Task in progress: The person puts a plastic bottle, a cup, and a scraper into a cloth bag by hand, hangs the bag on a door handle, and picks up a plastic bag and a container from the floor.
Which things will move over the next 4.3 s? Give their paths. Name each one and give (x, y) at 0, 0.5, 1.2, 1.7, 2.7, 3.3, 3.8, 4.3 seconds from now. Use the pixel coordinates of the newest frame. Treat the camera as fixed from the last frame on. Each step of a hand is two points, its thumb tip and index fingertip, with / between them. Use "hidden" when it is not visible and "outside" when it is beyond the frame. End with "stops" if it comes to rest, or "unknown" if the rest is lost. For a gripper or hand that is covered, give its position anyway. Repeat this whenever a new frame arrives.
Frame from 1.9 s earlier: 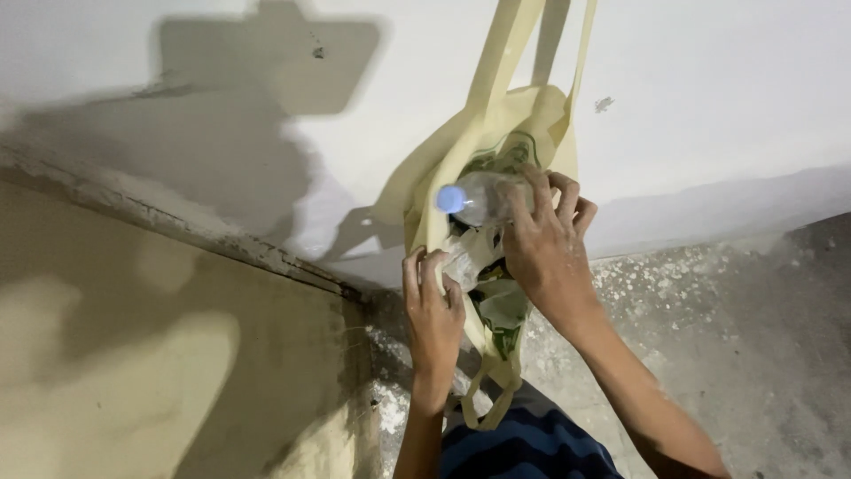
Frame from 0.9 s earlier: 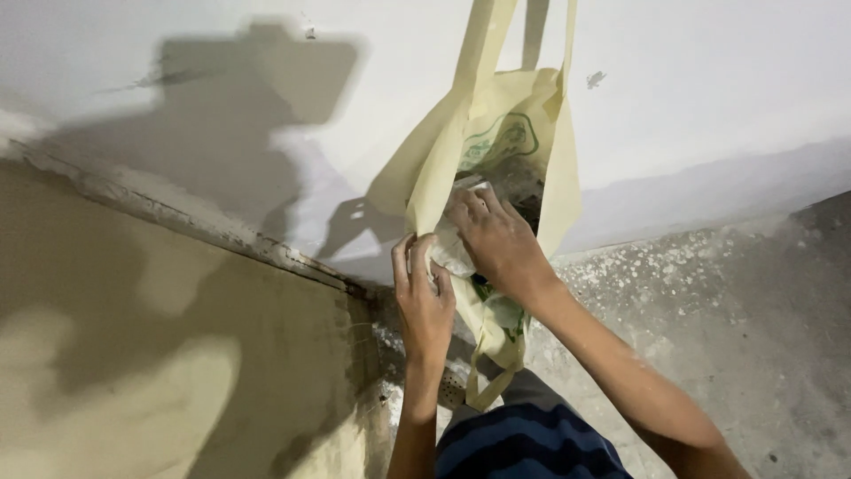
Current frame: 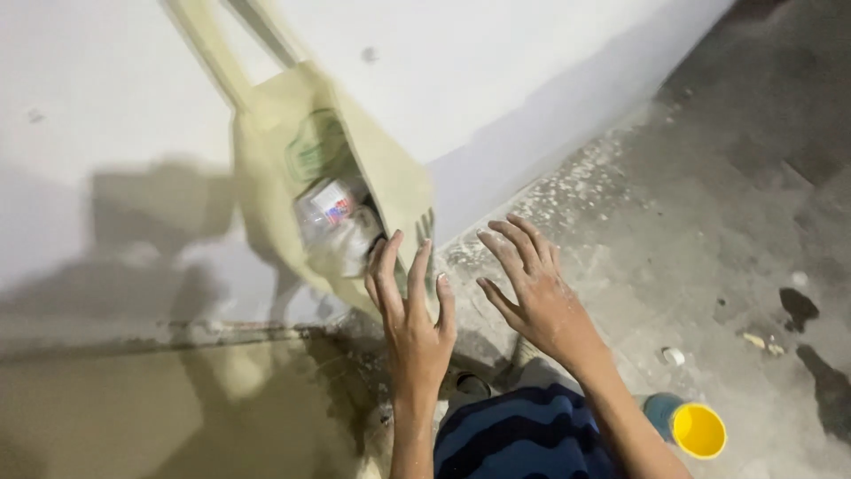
left hand: (440, 279)/(427, 241) (750, 293)/(767, 253) outside outside outside outside outside outside
right hand: (479, 285)/(481, 233) (796, 332)/outside outside outside outside outside outside outside

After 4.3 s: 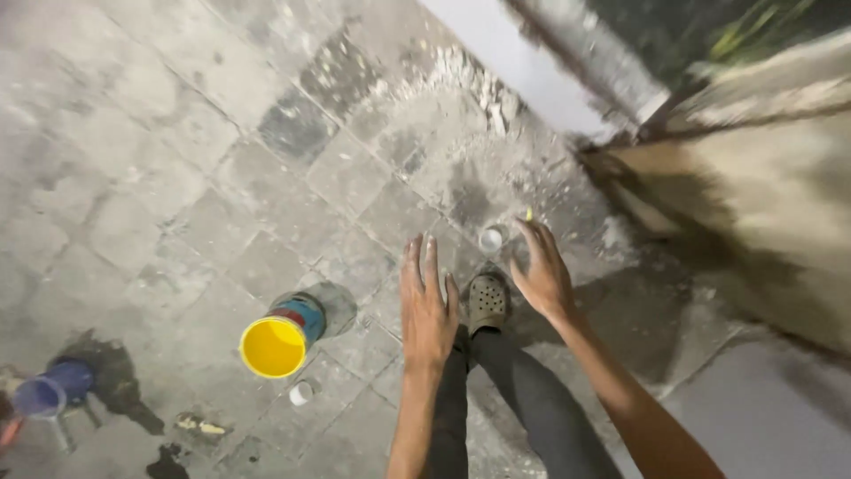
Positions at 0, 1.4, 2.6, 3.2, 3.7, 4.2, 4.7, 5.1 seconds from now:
white plastic cup: (492, 239) outside hidden hidden hidden hidden hidden hidden
left hand: (449, 275)/(428, 236) outside unknown
right hand: (511, 256)/(519, 219) outside unknown

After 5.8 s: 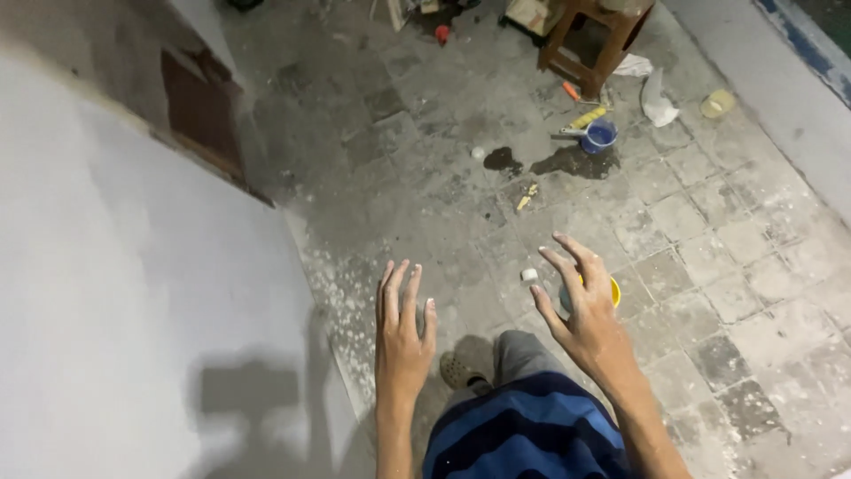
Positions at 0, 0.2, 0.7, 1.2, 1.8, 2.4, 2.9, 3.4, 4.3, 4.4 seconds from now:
translucent white plastic cup: (477, 153) (477, 153) (477, 153) (477, 153) (477, 153) (477, 153) (481, 148) (499, 59) outside outside
left hand: (429, 301)/(417, 264) (426, 251)/(417, 216) (431, 103)/(427, 73) (425, 7)/outside outside (455, 105)/(460, 93) (451, 116)/(455, 106) (467, 50)/(473, 39) outside outside
right hand: (534, 291)/(544, 249) (516, 246)/(526, 204) (511, 87)/(498, 74) (471, 11)/(474, 4) outside (472, 132)/(482, 122) (475, 152)/(486, 144) (488, 57)/(509, 49) outside outside

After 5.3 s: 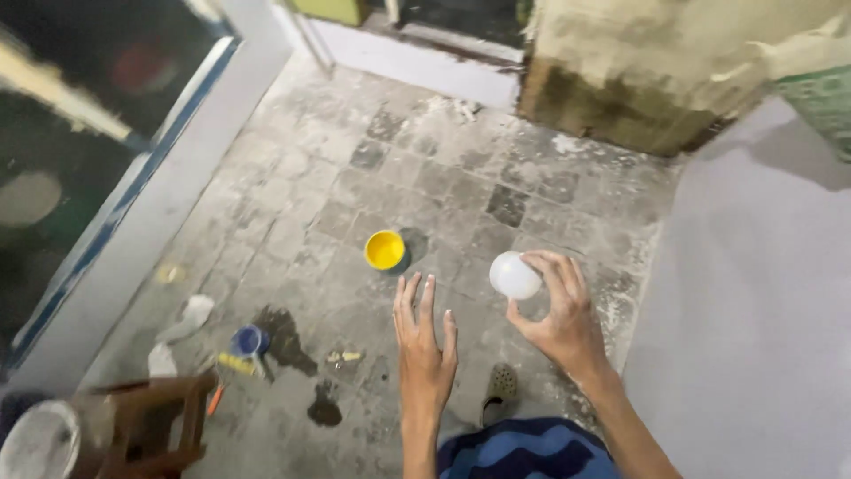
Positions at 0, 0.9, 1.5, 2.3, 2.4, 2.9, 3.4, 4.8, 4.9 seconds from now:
translucent white plastic cup: (516, 275) (774, 102) outside outside outside outside outside hidden hidden
left hand: (448, 316)/(430, 276) (706, 42)/(727, 2) outside outside outside outside outside (472, 374)/(424, 375) (449, 392)/(402, 395)
right hand: (514, 301)/(526, 258) (787, 69)/outside outside outside outside outside outside (494, 316)/(455, 289) (470, 327)/(431, 303)

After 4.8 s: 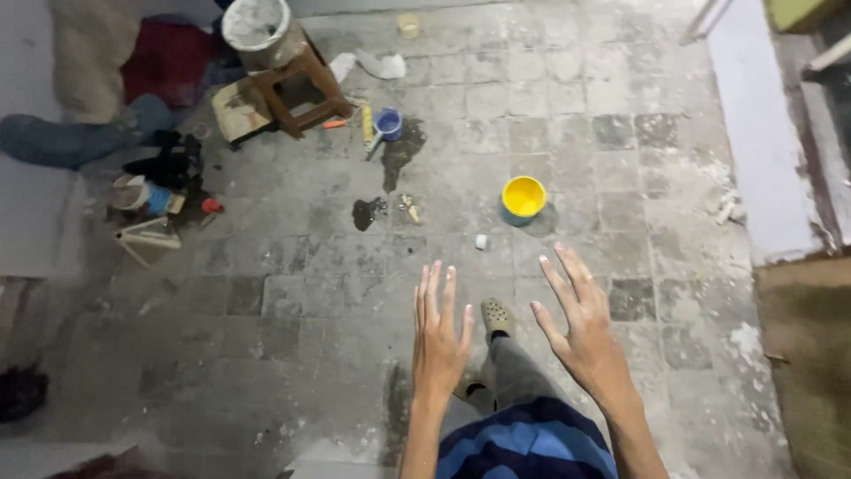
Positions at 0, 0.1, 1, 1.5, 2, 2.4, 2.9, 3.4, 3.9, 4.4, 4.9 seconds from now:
small white plastic container: (481, 242) (481, 242) (481, 242) (484, 237) (474, 230) (459, 253) (473, 233) (534, 193) (692, 317) outside outside
left hand: (468, 310)/(449, 266) (444, 296)/(425, 254) (426, 200)/(423, 182) (430, 240)/(433, 226) (433, 232)/(432, 219) (433, 248)/(434, 235) (438, 233)/(438, 214) (483, 197)/(493, 167) (644, 279)/(676, 247) outside outside
right hand: (534, 308)/(544, 259) (512, 289)/(519, 242) (468, 207)/(475, 197) (481, 250)/(482, 237) (477, 252)/(483, 242) (465, 261)/(459, 248) (477, 244)/(480, 234) (530, 209)/(550, 189) (678, 321)/(682, 307) outside outside

